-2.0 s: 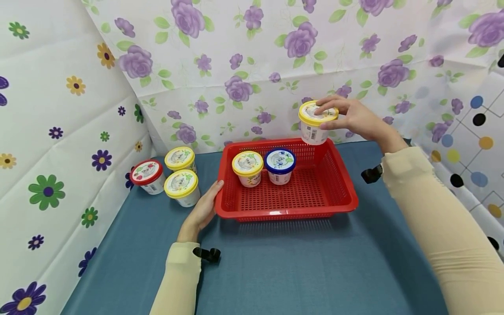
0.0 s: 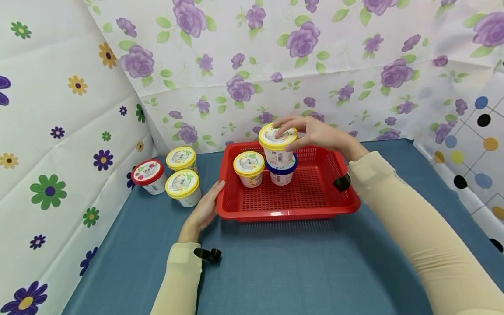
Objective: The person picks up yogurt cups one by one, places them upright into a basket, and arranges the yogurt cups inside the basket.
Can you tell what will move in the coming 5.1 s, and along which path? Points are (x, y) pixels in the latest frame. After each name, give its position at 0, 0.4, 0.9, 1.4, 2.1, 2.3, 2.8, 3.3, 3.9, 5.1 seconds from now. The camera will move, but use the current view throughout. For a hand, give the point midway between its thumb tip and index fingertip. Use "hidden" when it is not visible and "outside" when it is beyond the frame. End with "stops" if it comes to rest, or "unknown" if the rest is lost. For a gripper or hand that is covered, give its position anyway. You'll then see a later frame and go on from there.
yogurt cup with yellow-rimmed lid: (278, 144) (269, 154) (261, 168) (256, 182) (251, 192) stops
right hand: (277, 144) (268, 154) (259, 168) (255, 184) (251, 196) (249, 198) (252, 199) (250, 200) (248, 200) (251, 192)

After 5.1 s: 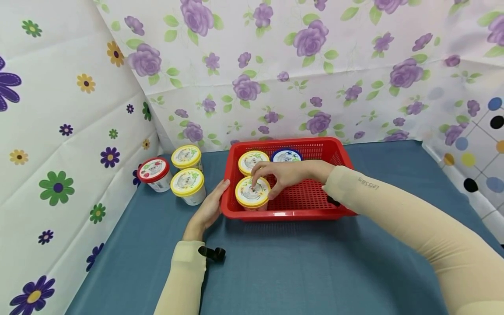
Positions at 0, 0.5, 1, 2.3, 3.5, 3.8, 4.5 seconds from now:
left hand: (230, 179) (230, 178) (229, 178) (226, 174) (221, 163) (220, 161) (215, 157)
right hand: (257, 192) (265, 174) (279, 166) (315, 152) (339, 155) (345, 156) (351, 155)

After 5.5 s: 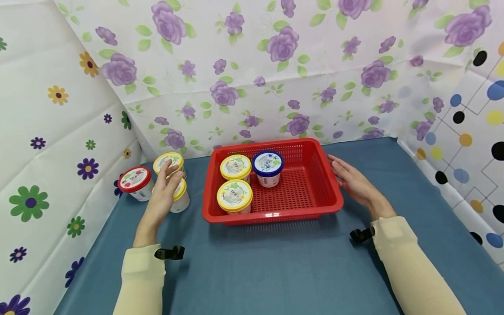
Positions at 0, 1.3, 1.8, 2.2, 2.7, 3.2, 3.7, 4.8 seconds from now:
left hand: (176, 164) (152, 175) (153, 180) (157, 183) (164, 188) (167, 191) (168, 190) (172, 191)
right hand: (325, 159) (316, 167) stops

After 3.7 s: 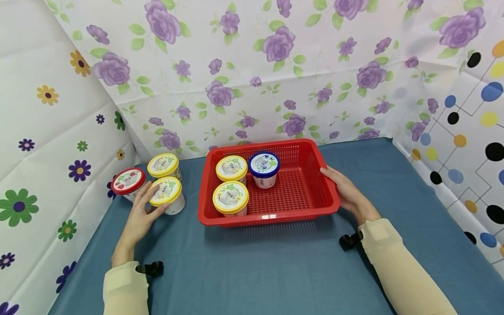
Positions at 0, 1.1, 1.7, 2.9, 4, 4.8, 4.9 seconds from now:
yogurt cup with yellow-rimmed lid and green print: (167, 195) (167, 195) (166, 195) (163, 192) (170, 176) (174, 163) (175, 161)
left hand: (163, 192) (167, 192) (166, 192) (160, 188) (166, 175) (170, 160) (171, 158)

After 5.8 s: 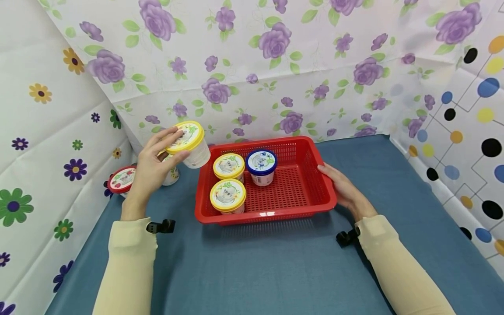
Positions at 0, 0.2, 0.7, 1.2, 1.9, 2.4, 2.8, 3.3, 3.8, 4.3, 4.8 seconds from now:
yogurt cup with yellow-rimmed lid and green print: (188, 144) (190, 145) (199, 140) (213, 138) (235, 141) (245, 144) (250, 150) (255, 157) (261, 166) (263, 174) (266, 180)
left hand: (184, 143) (186, 143) (194, 138) (208, 136) (230, 138) (241, 142) (247, 147) (253, 155) (258, 164) (259, 169) (263, 174)

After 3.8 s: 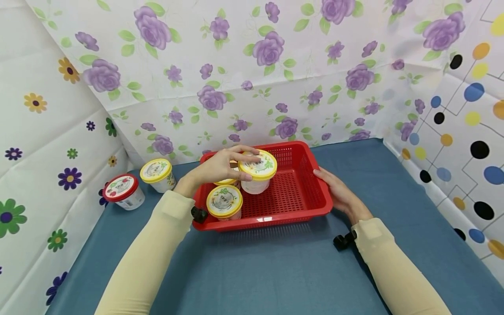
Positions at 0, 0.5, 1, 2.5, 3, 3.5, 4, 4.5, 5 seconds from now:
yogurt cup with yellow-rimmed lid and green print: (257, 171) (259, 179) (262, 184) (269, 197) (267, 199) (260, 201) stops
left hand: (253, 169) (255, 174) (258, 179) (268, 197) (266, 195) (260, 192) stops

